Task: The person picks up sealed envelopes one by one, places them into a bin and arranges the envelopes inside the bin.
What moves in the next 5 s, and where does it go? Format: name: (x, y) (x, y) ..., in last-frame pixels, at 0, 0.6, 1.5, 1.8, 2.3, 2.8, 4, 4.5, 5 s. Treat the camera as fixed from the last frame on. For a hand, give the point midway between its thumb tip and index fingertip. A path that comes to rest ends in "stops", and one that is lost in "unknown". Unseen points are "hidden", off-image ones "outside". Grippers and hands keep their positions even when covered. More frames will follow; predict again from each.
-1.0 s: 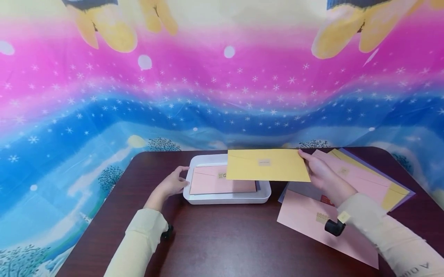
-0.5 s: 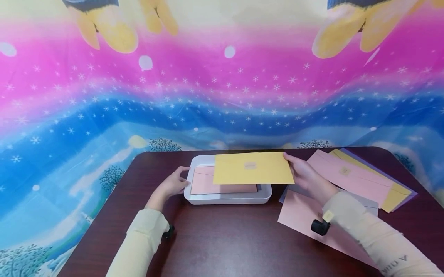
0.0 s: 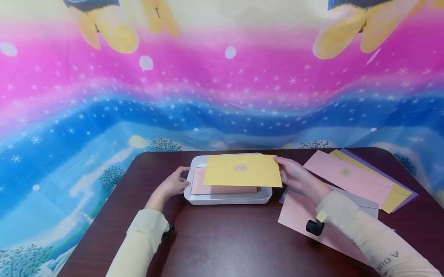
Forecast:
yellow envelope with pale sticker: (242, 170) (234, 174) (228, 176) (226, 177) (224, 176) (224, 176) (224, 180) stops
right hand: (273, 158) (264, 161) (257, 162) (254, 164) (254, 162) (260, 159) (260, 160) (266, 157) (284, 154)

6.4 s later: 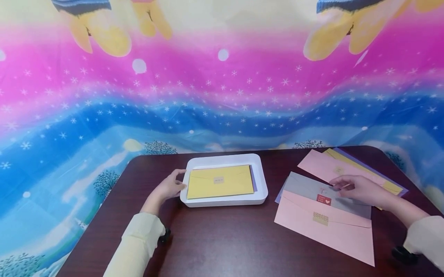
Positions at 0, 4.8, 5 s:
gray envelope with red sticker: (324, 194) (294, 166) (283, 165)
right hand: (337, 190) (342, 154) (327, 152)

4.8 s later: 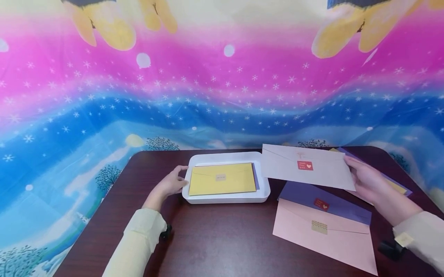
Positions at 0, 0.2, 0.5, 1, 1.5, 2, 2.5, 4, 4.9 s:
gray envelope with red sticker: (307, 165) (296, 163) (279, 163) (265, 165) (250, 167) (239, 169) (230, 172) (225, 175) (225, 179)
right hand: (347, 154) (332, 151) (311, 150) (297, 153) (282, 155) (273, 157) (263, 159) (260, 160) (265, 154)

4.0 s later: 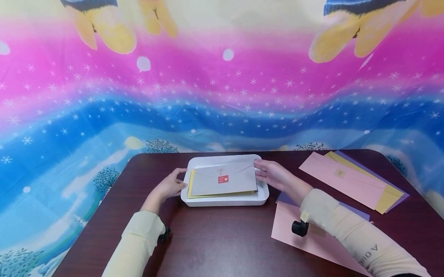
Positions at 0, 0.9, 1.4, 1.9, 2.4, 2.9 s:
right hand: (259, 163) (264, 157) (281, 149) (313, 151) (338, 156) (348, 164)

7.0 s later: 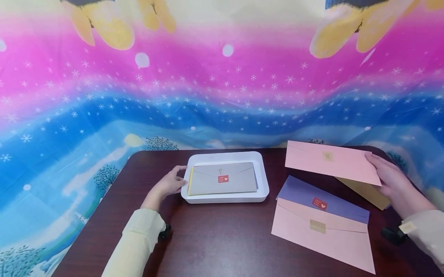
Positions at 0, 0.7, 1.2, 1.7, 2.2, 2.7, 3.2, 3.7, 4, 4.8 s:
pink envelope with small gold sticker: hidden hidden (275, 159) (261, 160) (243, 164) (232, 168) (226, 171) (223, 175) stops

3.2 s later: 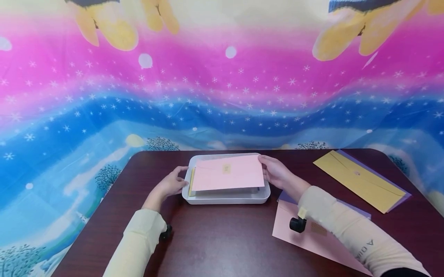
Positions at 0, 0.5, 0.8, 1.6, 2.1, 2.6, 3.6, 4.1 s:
pink envelope with small gold sticker: (228, 172) (224, 176) (223, 179) stops
right hand: (259, 158) (257, 160) (253, 163) (255, 159) (256, 156) (263, 150) (293, 165) (311, 185)

